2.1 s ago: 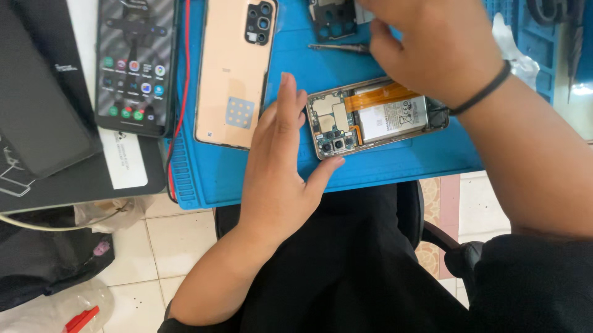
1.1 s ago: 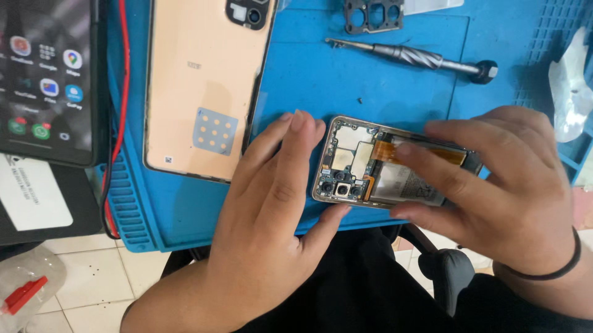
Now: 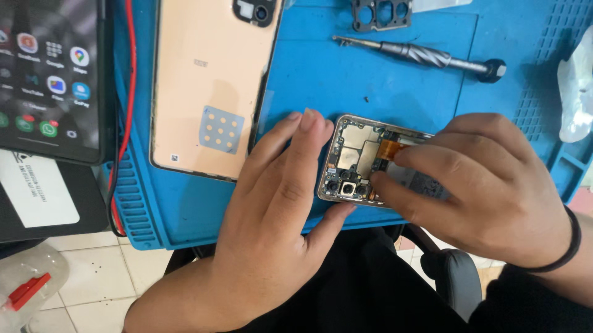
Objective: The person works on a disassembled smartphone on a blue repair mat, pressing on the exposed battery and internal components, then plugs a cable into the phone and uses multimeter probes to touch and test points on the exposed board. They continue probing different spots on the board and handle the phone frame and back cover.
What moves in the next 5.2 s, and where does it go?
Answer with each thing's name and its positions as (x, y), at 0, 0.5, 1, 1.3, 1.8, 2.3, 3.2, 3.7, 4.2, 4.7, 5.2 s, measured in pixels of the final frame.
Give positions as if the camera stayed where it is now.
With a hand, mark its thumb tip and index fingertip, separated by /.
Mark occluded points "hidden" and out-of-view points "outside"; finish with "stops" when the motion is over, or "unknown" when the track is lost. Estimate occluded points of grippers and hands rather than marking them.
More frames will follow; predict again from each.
opened smartphone with exposed battery: (398, 168) (389, 167) (397, 170) (394, 172) (389, 171) (388, 170) (397, 158) (392, 177) (364, 197) (384, 183) (395, 164)
orange flex ribbon cable: (394, 150) (393, 150) (393, 150) (387, 153) (408, 155) (413, 155) (456, 187) (452, 189) (473, 155) (504, 116) (419, 146)
left hand: (354, 207)/(312, 114) (352, 203)/(304, 110) (353, 203)/(307, 110) (355, 207)/(311, 118) (355, 211)/(315, 118) (349, 210)/(308, 112) (348, 211)/(297, 112) (331, 227)/(297, 140) (303, 239)/(273, 174) (319, 225)/(273, 131) (346, 206)/(304, 110)
right hand: (397, 188)/(379, 184) (398, 192)/(371, 184) (399, 168)/(394, 143) (406, 163)/(404, 144) (401, 167)/(393, 142) (398, 170)/(394, 150) (458, 227)/(474, 222) (454, 226)/(474, 181) (473, 203)/(499, 155) (483, 192)/(522, 118) (380, 231)/(391, 164)

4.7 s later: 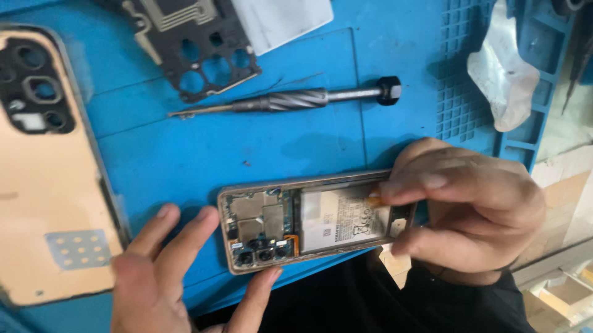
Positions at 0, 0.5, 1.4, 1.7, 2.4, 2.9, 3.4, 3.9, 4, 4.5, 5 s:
opened smartphone with exposed battery: (318, 219) (300, 231) (287, 247) (284, 273) (285, 284) (309, 231) (239, 259) (301, 294) (310, 297) (320, 315) (327, 330)
orange flex ribbon cable: (380, 202) (305, 229) (304, 261) (294, 279) (294, 279) (294, 279) (293, 311) outside outside outside outside
metal precision screwdriver: (289, 100) (289, 100) (289, 100) (282, 104) (317, 121) (321, 127) stops
left hand: (263, 271)/(158, 217) (268, 271)/(132, 245) (267, 285)/(124, 259) (264, 285)/(118, 266) (268, 288)/(108, 279) (278, 301)/(109, 268) (244, 306)/(237, 248) outside/(272, 280) outside/(273, 281) outside/(292, 305) outside/(299, 323)
right hand: (394, 258)/(424, 169) (309, 292)/(303, 222) (302, 256)/(294, 201) (338, 139)/(327, 117) (353, 128)/(349, 122) (309, 269)/(294, 185) (281, 331)/(302, 204) (330, 313)/(312, 275) (330, 318)/(316, 282) (342, 316)/(325, 289) outside/(328, 295)

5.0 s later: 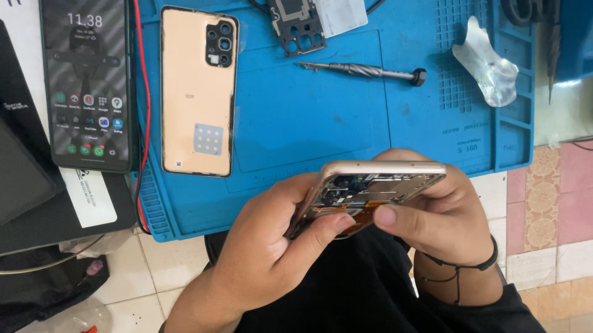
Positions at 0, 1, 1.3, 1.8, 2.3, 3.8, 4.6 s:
opened smartphone with exposed battery: (361, 196) (362, 198) (364, 204) (366, 208) (362, 200) (300, 147) (321, 146)
orange flex ribbon cable: (364, 217) (361, 234) (358, 244) (358, 250) (381, 241) (332, 137) (351, 136)
light grey charging cable: hidden hidden hidden hidden hidden (447, 224) outside
left hand: (344, 223)/(342, 186) (353, 226)/(346, 173) (355, 230)/(347, 161) (359, 230)/(347, 161) (357, 252)/(349, 194) (364, 187)/(336, 140) (379, 184)/(345, 132)
right hand: (380, 210)/(363, 181) (377, 199)/(364, 180) (358, 213)/(349, 180) (359, 209)/(353, 181) (369, 209)/(360, 176) (407, 231)/(405, 221) (577, 207)/(574, 203)

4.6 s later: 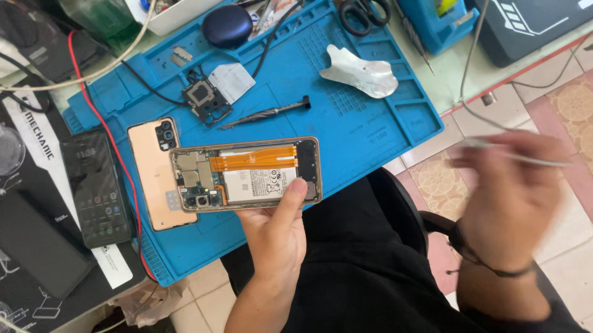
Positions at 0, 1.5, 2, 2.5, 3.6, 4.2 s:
opened smartphone with exposed battery: (246, 174) (253, 187) (217, 188) (235, 177) (246, 159) (248, 160)
orange flex ribbon cable: (255, 160) (263, 173) (229, 173) (246, 163) (253, 147) (255, 146)
light grey charging cable: (510, 154) (380, 182) (349, 179) (354, 177) (347, 153) (350, 152)
left hand: (303, 187)/(266, 157) (307, 192)/(289, 167) (277, 194)/(257, 168) (284, 186)/(269, 161) (301, 166)/(289, 143) (292, 160)/(278, 140)
right hand: (481, 148)/(479, 146) (346, 187)/(346, 173) (449, 112)/(453, 94) (419, 98)/(410, 88) (455, 69)/(458, 60) (458, 74)/(465, 64)

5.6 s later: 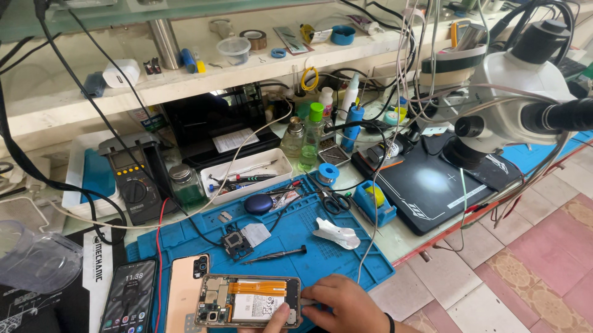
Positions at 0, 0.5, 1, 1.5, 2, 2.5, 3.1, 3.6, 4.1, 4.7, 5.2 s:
opened smartphone with exposed battery: (249, 302) (249, 300) (247, 301) (250, 304) (257, 303) (258, 303) (268, 293) (269, 297) (277, 299) (272, 296) (272, 297)
orange flex ribbon cable: (258, 289) (257, 288) (255, 289) (259, 290) (264, 291) (268, 290) (275, 281) (273, 284) (279, 283) stops
light grey charging cable: (334, 299) (332, 298) (326, 299) (359, 280) (345, 311) (363, 279) (377, 279) stops
left hand: (286, 301)/(259, 277) (283, 298)/(257, 275) (284, 302)/(261, 278) (285, 316)/(272, 293) (296, 316)/(286, 298) (297, 320)/(287, 303) (293, 325)/(292, 305) (256, 309)/(235, 296) (271, 329)/(231, 293) (273, 324)/(233, 284) (274, 324)/(239, 284)
right hand: (306, 314)/(302, 300) (306, 311)/(303, 298) (306, 311)/(304, 299) (311, 315)/(309, 301) (314, 318)/(316, 287) (312, 326)/(303, 282) (299, 324)/(282, 265) (312, 317)/(283, 275) (308, 315)/(298, 281) (275, 325)/(261, 297) (279, 332)/(259, 293)

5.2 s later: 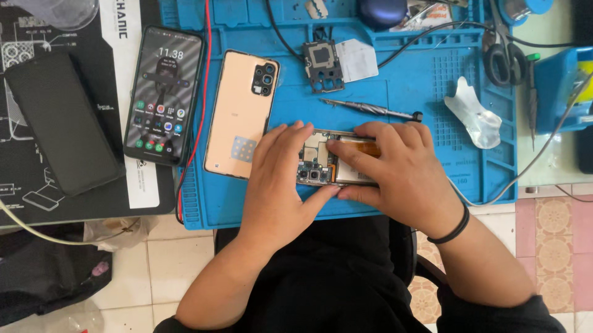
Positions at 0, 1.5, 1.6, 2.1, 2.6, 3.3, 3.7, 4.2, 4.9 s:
left hand: (334, 187)/(309, 128) (332, 188)/(311, 132) (332, 188)/(311, 131) (335, 191)/(311, 132) (322, 187)/(300, 135) (315, 164)/(294, 113) (316, 172)/(294, 115) (328, 186)/(301, 129) (338, 189)/(307, 124)
right hand: (337, 198)/(331, 149) (336, 199)/(327, 147) (338, 198)/(329, 147) (375, 198)/(389, 127) (385, 199)/(404, 132) (375, 185)/(392, 129) (377, 191)/(392, 133) (392, 187)/(405, 138) (374, 171)/(374, 134)

